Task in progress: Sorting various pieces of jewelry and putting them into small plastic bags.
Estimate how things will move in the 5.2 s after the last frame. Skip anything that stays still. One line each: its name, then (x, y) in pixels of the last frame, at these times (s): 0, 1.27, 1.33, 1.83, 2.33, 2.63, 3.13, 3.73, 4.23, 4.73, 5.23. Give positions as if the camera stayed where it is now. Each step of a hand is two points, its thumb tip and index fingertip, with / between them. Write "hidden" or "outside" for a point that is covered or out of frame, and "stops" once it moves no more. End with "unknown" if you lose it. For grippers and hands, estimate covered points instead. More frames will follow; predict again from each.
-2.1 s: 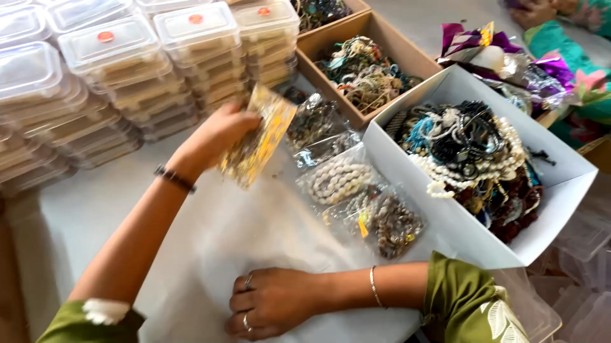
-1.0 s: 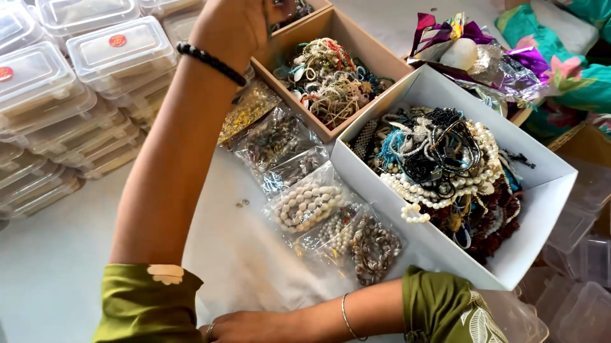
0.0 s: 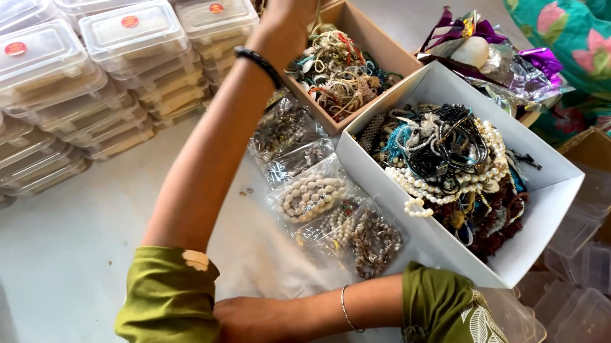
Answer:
thin white bead necklace: hidden hidden hidden hidden outside outside outside outside outside outside (84, 336)
right hand: outside/(224, 342) outside outside (178, 323)/(163, 304) outside outside outside (168, 319)/(158, 313) outside outside outside

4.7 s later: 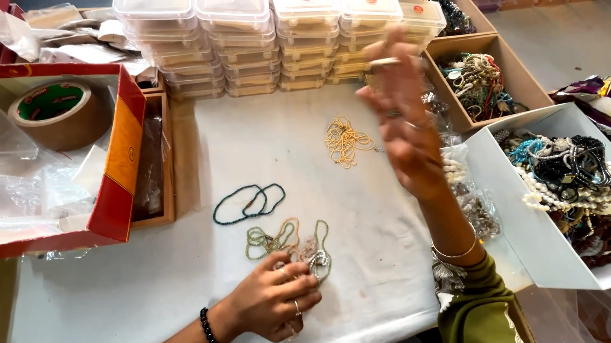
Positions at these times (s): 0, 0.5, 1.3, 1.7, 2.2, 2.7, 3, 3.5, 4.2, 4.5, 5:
dark teal bead necklace: (248, 204) (254, 207) (286, 189) (253, 160) (253, 160) (253, 160) (253, 160) (236, 149) stops
thin white bead necklace: (326, 184) (317, 164) (317, 164) (317, 164) (317, 164) (317, 164) (317, 164) (317, 164) (317, 164) (293, 125) (291, 132)
long pale yellow bead strand: (347, 141) (347, 141) (347, 141) (347, 141) (345, 151) (451, 73) outside (418, 251) (478, 225) outside hidden
golden bead necklace: hidden hidden hidden hidden hidden hidden hidden hidden hidden (301, 203) (329, 172)
left hand: (300, 311)/(315, 296) (306, 281)/(317, 266) (295, 263)/(293, 248) (297, 275)/(312, 250) (291, 277)/(308, 252) (289, 259)/(303, 237) (282, 221)/(289, 194) (261, 206)/(244, 179) (316, 217)/(325, 193) (304, 151)/(303, 141) (298, 141)/(305, 126)
right hand: (387, 148)/(380, 95) (290, 226)/(289, 219) (323, 217)/(323, 212) (317, 154)/(301, 136) (346, 157)/(337, 151) (525, 80)/(532, 60) (543, 46)/(570, 8) (493, 73)/(495, 50) (493, 223)/(487, 210) (523, 33)/(520, 29) (393, 161)/(375, 171)

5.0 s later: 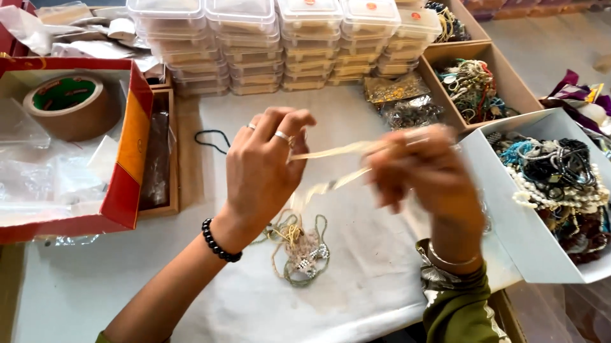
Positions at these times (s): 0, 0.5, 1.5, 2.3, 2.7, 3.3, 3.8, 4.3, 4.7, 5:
pink chip bead necklace: (301, 248) (301, 248) (301, 248) (317, 193) (354, 127) (334, 148) stops
white pearl strand: (312, 261) (312, 261) (312, 261) (301, 211) (298, 212) (286, 232) (290, 207) (382, 191) (392, 204) (392, 204)
light green bead necklace: hidden hidden hidden hidden hidden hidden (259, 239) (286, 226) (272, 221) (306, 169)
golden bead necklace: (334, 167) (389, 145) (372, 145) stops
golden necklace with dark clasp: hidden (287, 232) (370, 88) (351, 113) stops
left hand: (302, 141)/(309, 126) (291, 240)/(293, 225) (292, 238)/(286, 220) (280, 227)/(284, 217) (297, 242)/(293, 225) (276, 234)/(269, 230) (273, 239)/(259, 220) (276, 222)/(272, 217) (274, 232)/(265, 228) (301, 247)/(296, 240)
right hand: (393, 160)/(375, 169) (381, 114)/(392, 110) (382, 73)/(381, 64) (350, 181)/(336, 173) (397, 102)/(394, 93) (292, 229)/(291, 219) (313, 193)/(308, 191) (388, 152)/(396, 138) (282, 224)/(275, 215) (344, 158)/(331, 154)

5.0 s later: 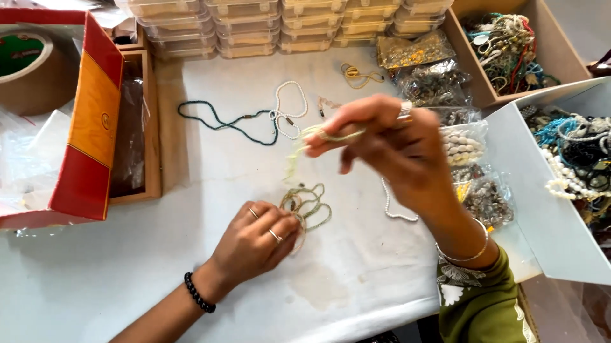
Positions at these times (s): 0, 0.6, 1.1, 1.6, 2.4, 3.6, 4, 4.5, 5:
dark teal bead necklace: (227, 123) (227, 123) (227, 123) (253, 160) (299, 221) stops
thin white bead necklace: (289, 110) (289, 110) (289, 110) (309, 144) (308, 156) (282, 159) (289, 156) (285, 156) (289, 173)
peach bead necklace: (297, 233) (248, 191) (249, 223) (249, 259) stops
light green bead necklace: (310, 207) (310, 207) (309, 207) (330, 286) stops
light green bead necklace: (304, 148) (329, 164) (351, 244) stops
golden necklace with dark clasp: (361, 76) (361, 76) (361, 76) (355, 67) (377, 180) stops
left hand: (298, 232)/(293, 225) (233, 179)/(225, 178) (232, 161)/(226, 145) (305, 217)/(313, 180) (269, 147)/(269, 125) (245, 152)/(280, 145) (257, 161)/(299, 152) (259, 163)/(295, 155) (284, 175)/(291, 180)
right hand: (351, 136)/(335, 131) (364, 143)/(354, 140) (298, 250)/(275, 220) (351, 108)/(348, 83) (315, 121)/(308, 102) (306, 170)/(304, 164) (311, 171)/(316, 160) (305, 180)/(304, 169) (311, 169)/(305, 162)

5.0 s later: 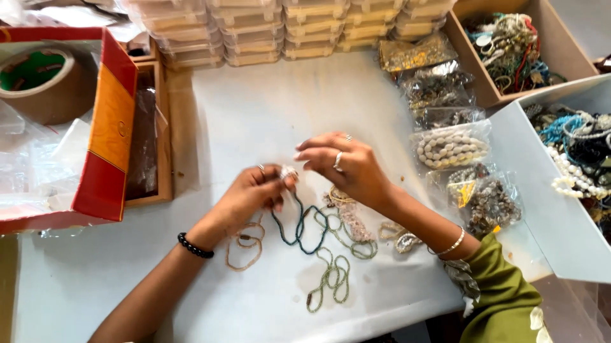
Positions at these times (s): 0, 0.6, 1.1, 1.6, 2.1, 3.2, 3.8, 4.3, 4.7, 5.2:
dark teal bead necklace: (299, 223) (299, 223) (302, 215) (296, 193) (304, 198) (297, 196) (285, 183) (288, 195) (288, 197) (295, 186)
thin white bead necklace: (288, 174) (203, 106) stops
left hand: (285, 178)/(291, 183) (191, 109)/(191, 109) (292, 186)/(293, 176) (278, 186)/(304, 198) (274, 182)/(310, 200) (289, 194)/(295, 202) (289, 192)/(298, 184) (294, 212)/(293, 201) (288, 207)/(280, 178) (289, 186)/(276, 153)
right hand: (309, 170)/(302, 163) (301, 189)/(291, 180) (306, 177)/(302, 178) (314, 173)/(313, 166) (318, 181)/(318, 161) (312, 199)/(302, 188) (310, 196)/(313, 191) (305, 205)/(289, 173) (301, 204)/(301, 193) (301, 189)/(301, 187)

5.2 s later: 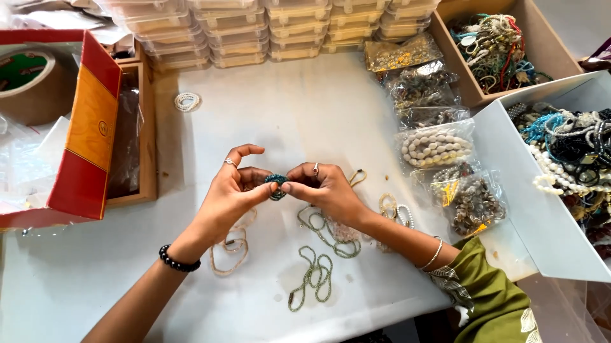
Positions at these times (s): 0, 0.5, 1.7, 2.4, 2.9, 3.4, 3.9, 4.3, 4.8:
dark teal bead necklace: (276, 186) (281, 166) (213, 100) stops
peach bead necklace: (232, 246) (232, 246) (222, 254) (272, 189) (267, 195) (263, 201) (273, 202) (249, 185) (265, 197)
left hand: (273, 186)/(262, 153) (274, 168)/(269, 146) (258, 169)/(262, 167) (254, 184)/(277, 194) (256, 188)/(279, 195) (265, 196)/(281, 203) (275, 196)/(288, 208) (253, 178)/(269, 171) (280, 204)/(281, 203)
right hand: (286, 189)/(287, 187) (290, 176)/(287, 169) (260, 202)/(259, 198) (304, 165)/(305, 163) (294, 181)/(290, 171) (289, 189)/(284, 184) (287, 194)/(286, 181) (280, 200)/(278, 183) (287, 197)/(276, 176)

